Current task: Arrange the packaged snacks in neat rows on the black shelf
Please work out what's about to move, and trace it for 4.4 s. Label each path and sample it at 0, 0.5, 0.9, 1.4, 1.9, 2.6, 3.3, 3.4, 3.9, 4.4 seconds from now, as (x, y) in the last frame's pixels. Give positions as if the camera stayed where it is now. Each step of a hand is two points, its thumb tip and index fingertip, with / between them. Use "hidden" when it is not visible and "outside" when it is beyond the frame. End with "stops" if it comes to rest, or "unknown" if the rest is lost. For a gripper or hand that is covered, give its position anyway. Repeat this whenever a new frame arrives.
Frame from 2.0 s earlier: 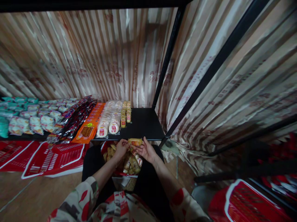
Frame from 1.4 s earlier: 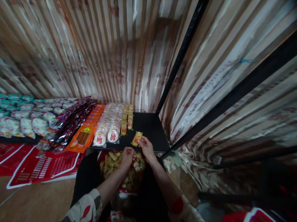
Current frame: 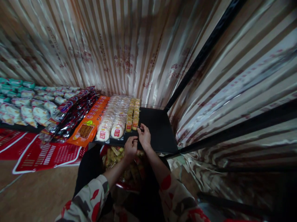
small yellow snack packet with red label: hidden hidden hidden hidden (123, 163) (136, 159) (139, 139) (138, 135) (134, 128) (135, 127)
left hand: (135, 141)/(138, 138) (115, 166)/(117, 163) (114, 176)/(115, 171) (115, 175)/(113, 170) (118, 162)/(119, 157) (132, 157)/(131, 157) (133, 147)/(132, 144) (132, 146)/(132, 142) (132, 142)/(136, 135) (132, 141)/(136, 133)
right hand: (139, 129)/(140, 124) (126, 164)/(123, 163) (123, 169)/(120, 168) (128, 168)/(124, 162) (128, 169)/(127, 160) (142, 160)/(140, 158) (140, 140)/(141, 136) (140, 136)/(141, 131) (137, 130)/(137, 124) (137, 130)/(138, 122)

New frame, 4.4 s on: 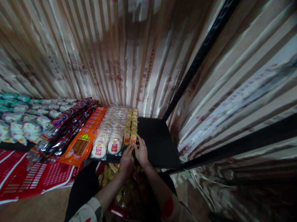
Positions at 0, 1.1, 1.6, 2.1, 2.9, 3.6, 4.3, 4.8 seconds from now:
small yellow snack packet with red label: hidden hidden hidden hidden (128, 178) (134, 175) (137, 167) (131, 153)
left hand: (130, 156)/(135, 147) (118, 183)/(121, 182) (127, 165)/(128, 163) (124, 169)/(127, 164) (120, 188)/(123, 175) (125, 185)/(129, 175) (131, 172)/(133, 171) (124, 166)/(125, 157)
right hand: (135, 143)/(136, 135) (134, 172)/(136, 166) (134, 169)/(136, 168) (133, 175)/(130, 168) (130, 181)/(131, 172) (141, 176)/(141, 168) (138, 176)/(137, 174) (132, 156)/(132, 156)

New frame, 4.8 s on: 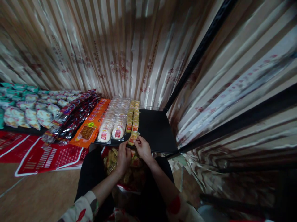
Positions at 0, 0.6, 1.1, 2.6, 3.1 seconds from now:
small yellow snack packet with red label: (133, 139) (129, 132) stops
small yellow snack packet with red label: hidden hidden hidden (133, 161) (145, 144)
left hand: (127, 149)/(128, 142) (128, 147)/(132, 139) (128, 144)/(131, 137) unknown
right hand: (135, 141)/(134, 141) (132, 135)/(132, 130) (136, 136)/(133, 132) (139, 164)/(136, 159) (146, 148)/(147, 144)

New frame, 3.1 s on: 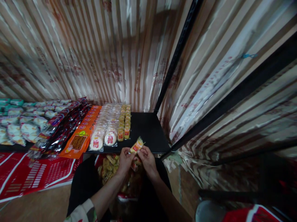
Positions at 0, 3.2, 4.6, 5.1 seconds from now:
small yellow snack packet with red label: (137, 146) (134, 108) stops
small yellow snack packet with red label: hidden hidden (140, 128) (136, 113)
right hand: (138, 150)/(139, 147) (129, 161)/(129, 155) (141, 131)/(141, 127) (138, 117)/(137, 114)

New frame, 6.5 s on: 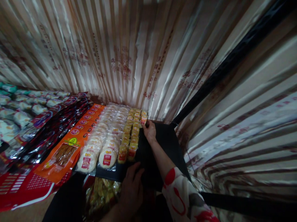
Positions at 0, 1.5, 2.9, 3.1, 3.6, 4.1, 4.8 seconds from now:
small yellow snack packet with red label: (132, 154) (133, 147) (133, 143) stops
left hand: (136, 181)/(144, 170) (138, 169)/(138, 153) (140, 164)/(137, 149) (141, 164)/(137, 149) (143, 162)/(138, 147) stops
right hand: (143, 124)/(146, 120) (142, 129)/(140, 125) (140, 111)/(138, 113) stops

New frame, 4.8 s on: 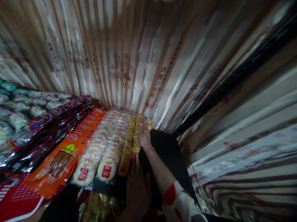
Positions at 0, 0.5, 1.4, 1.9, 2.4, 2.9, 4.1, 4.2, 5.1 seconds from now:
small yellow snack packet with red label: (124, 167) (124, 167) (124, 167) (124, 167) (124, 167) (123, 166) (125, 157) stops
left hand: (143, 174)/(139, 158) (143, 173)/(139, 157) (144, 174)/(140, 158) (145, 174)/(140, 158) (143, 175)/(141, 160) (128, 193)/(131, 177) (129, 183)/(128, 166) (129, 182)/(129, 166) (131, 180)/(128, 166)
right hand: (142, 124)/(140, 119) (136, 129)/(137, 122) (136, 120)/(140, 115) (135, 119)/(138, 116) (139, 142)/(141, 135) (137, 151)/(138, 140) (130, 133)/(127, 135) (130, 133)/(127, 135) (130, 125)/(129, 124)

